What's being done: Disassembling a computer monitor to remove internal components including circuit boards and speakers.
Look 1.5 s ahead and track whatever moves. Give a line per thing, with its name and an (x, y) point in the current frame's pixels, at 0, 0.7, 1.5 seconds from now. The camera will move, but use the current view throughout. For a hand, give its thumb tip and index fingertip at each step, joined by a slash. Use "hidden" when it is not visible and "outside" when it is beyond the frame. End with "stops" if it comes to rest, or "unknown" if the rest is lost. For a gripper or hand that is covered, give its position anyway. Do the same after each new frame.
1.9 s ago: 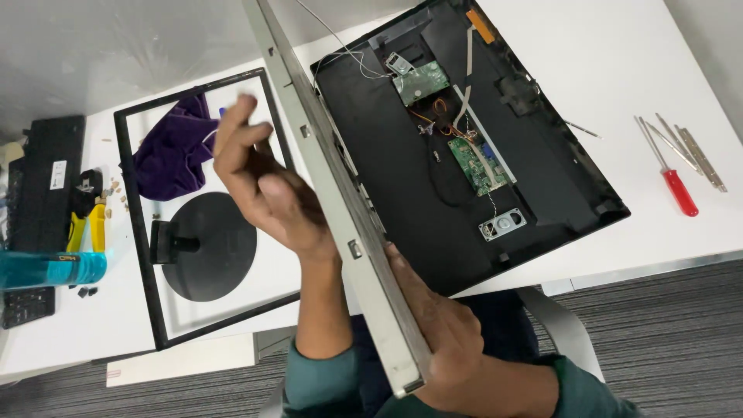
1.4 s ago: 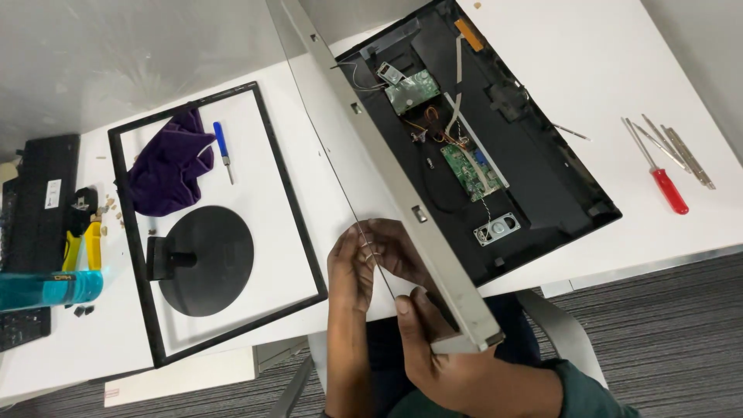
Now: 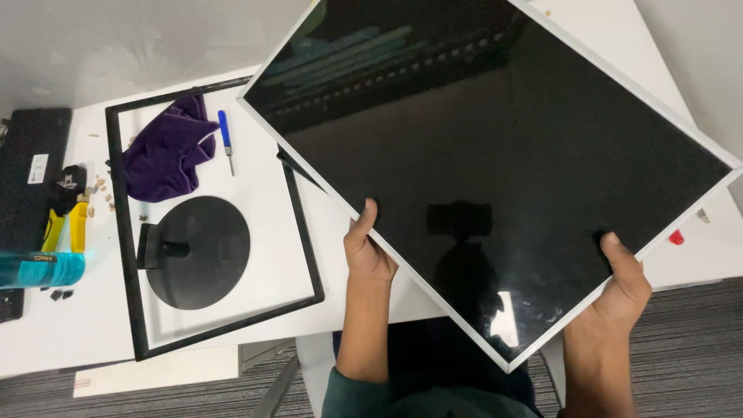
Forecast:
LCD panel with silver metal back: (488, 151) (478, 179) (530, 168)
left hand: (369, 201)/(384, 181) (406, 201)/(404, 184) (456, 133)/(449, 132)
right hand: (604, 239)/(605, 215) (610, 245)/(601, 233) (643, 230)/(653, 213)

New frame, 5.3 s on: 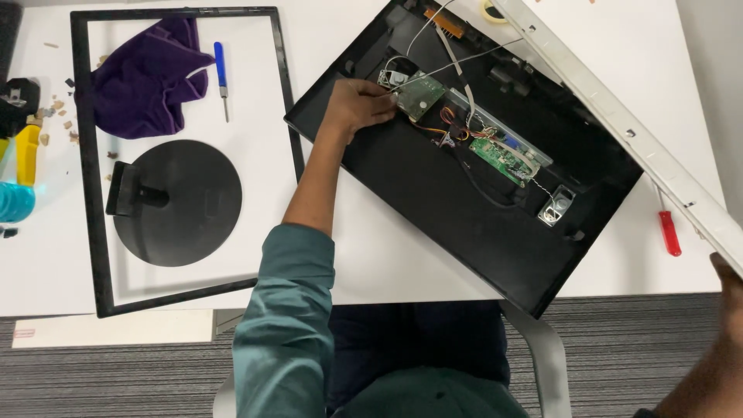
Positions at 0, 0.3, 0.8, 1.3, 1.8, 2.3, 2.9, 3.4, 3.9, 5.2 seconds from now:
LCD panel with silver metal back: (621, 116) (610, 139) (596, 149) (631, 134) (601, 144) (643, 113) (691, 104) (685, 108) (662, 125) (635, 167)
black monitor back casing: (464, 157) (464, 157) (464, 157) (474, 147) (468, 175) (473, 178) (457, 172) (457, 171) (460, 160) (461, 142)
brown and green power circuit board: (419, 95) (419, 98) (412, 106) (429, 94) (429, 94) (438, 83) (480, 50) (501, 52) (519, 45) (548, 56)
small rectangular speaker: (394, 79) (394, 79) (394, 79) (394, 79) (394, 79) (420, 55) hidden hidden hidden hidden
left hand: (394, 98)/(389, 98) (387, 96)/(386, 97) (385, 107)/(381, 111) (387, 181)/(373, 222) (396, 206)/(393, 220) (391, 171)/(397, 178) (390, 78)/(361, 126) (386, 71)/(361, 113) (399, 46)/(374, 87) outside
right hand: (722, 262)/(729, 261) (712, 260)/(706, 244) (705, 263)/(711, 248) (740, 270)/(725, 259) (739, 274)/(736, 248) outside (679, 245)/(680, 264) (679, 241)/(679, 247) (654, 243)/(666, 238) (625, 253)/(622, 246)

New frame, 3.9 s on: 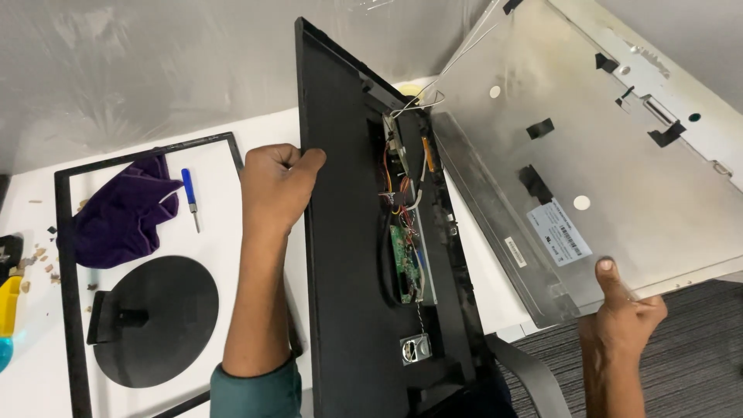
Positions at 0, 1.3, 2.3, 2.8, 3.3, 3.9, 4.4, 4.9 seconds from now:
LCD panel with silver metal back: (580, 157) (575, 197) (544, 201) (530, 202) (541, 197) stops
black monitor back casing: (389, 232) (384, 217) (385, 217) (385, 218) (387, 220) (392, 210) (390, 199) (392, 198)
brown and green power circuit board: (395, 139) (432, 137) (433, 136) (427, 140) (430, 141) (439, 129) (407, 141) (409, 144)
left hand: (316, 155)/(301, 189) (338, 79)/(315, 86) (331, 82)/(311, 101) (334, 81)/(316, 92) (336, 82)/(318, 95) (337, 91)/(316, 120) (322, 94)/(296, 121) (322, 95)/(300, 118)
right hand: (606, 264)/(618, 257) (583, 280)/(582, 272) (552, 288)/(543, 289) (537, 295)/(531, 320) (496, 266)/(497, 269) (393, 166)/(410, 143) (433, 123)/(427, 104) (418, 138)/(433, 119)

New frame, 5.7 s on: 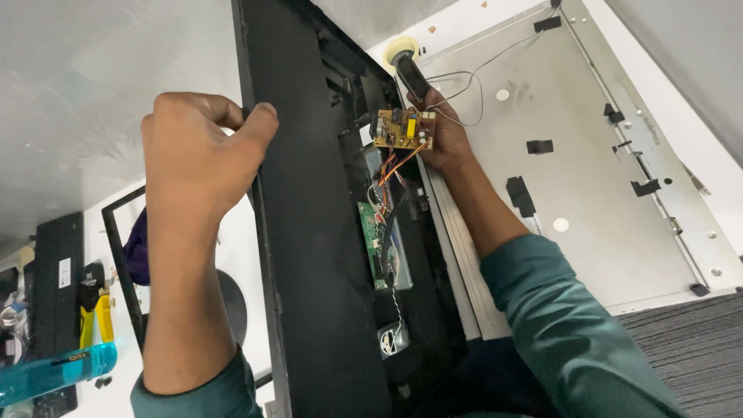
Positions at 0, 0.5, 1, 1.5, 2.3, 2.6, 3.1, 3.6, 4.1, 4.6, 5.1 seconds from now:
black monitor back casing: (348, 226) (352, 226) (343, 223) (350, 229) (348, 234) (345, 231) (343, 230) (334, 228) (335, 233) (340, 239) (344, 240)
brown and green power circuit board: (405, 129) (408, 127) (407, 128) (411, 129) (409, 128) (418, 125) (434, 154) (436, 158) (433, 158) (414, 168) (423, 167)
small rectangular speaker: (411, 77) (409, 79) (402, 94) hidden hidden hidden (424, 141) stops
left hand: (266, 114)/(251, 139) (272, 108)/(255, 150) (272, 145)/(256, 153) (278, 152)/(263, 145) (281, 144)/(264, 142) (279, 144)/(260, 135) (273, 150)/(259, 139) (250, 173)/(248, 160) (249, 176)/(251, 165) (261, 168)/(259, 163) (264, 169)/(255, 161)
right hand: (429, 96)/(420, 92) (421, 107)/(417, 97) (425, 110)/(413, 96) (428, 132)/(415, 124) (433, 131)/(421, 120) (436, 134)/(427, 119) (445, 158)/(445, 142) (446, 161)/(447, 151) (452, 171)/(461, 157) (405, 183)/(389, 158) (408, 172)/(400, 153)

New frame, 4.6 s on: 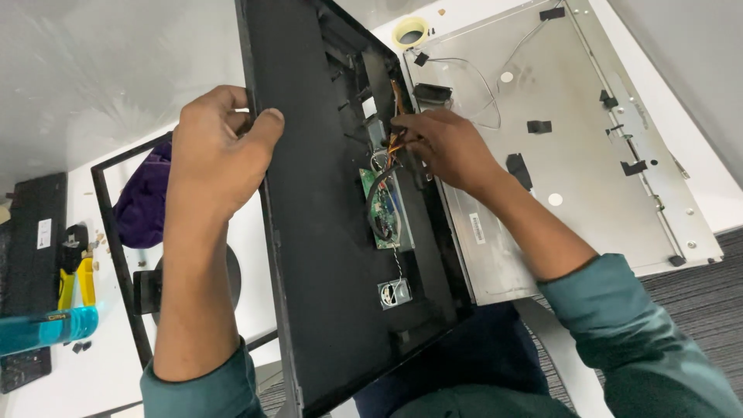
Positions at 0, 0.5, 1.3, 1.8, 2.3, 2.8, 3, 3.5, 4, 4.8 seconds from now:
black monitor back casing: (348, 197) (352, 199) (349, 199) (347, 205) (344, 217) (351, 215) (351, 220) (351, 229) (350, 236) (347, 241)
brown and green power circuit board: (424, 131) (433, 131) (444, 128) (450, 144) stops
left hand: (271, 117)/(267, 113) (273, 118)/(262, 111) (264, 124)/(263, 119) (260, 134)/(266, 130) (250, 189)/(257, 169) (229, 317)/(269, 266) (226, 315)/(262, 272) (231, 315)/(266, 276) (229, 317)/(265, 275) (231, 321)/(266, 291)
right hand: (411, 149)/(396, 121) (415, 137)/(408, 116) (417, 160)/(412, 149) (426, 184)/(415, 170) (415, 378)/(413, 307) (407, 357)/(395, 344) (407, 334)/(398, 309) (387, 303)/(380, 295) (390, 304)/(385, 293) (378, 304)/(375, 295)

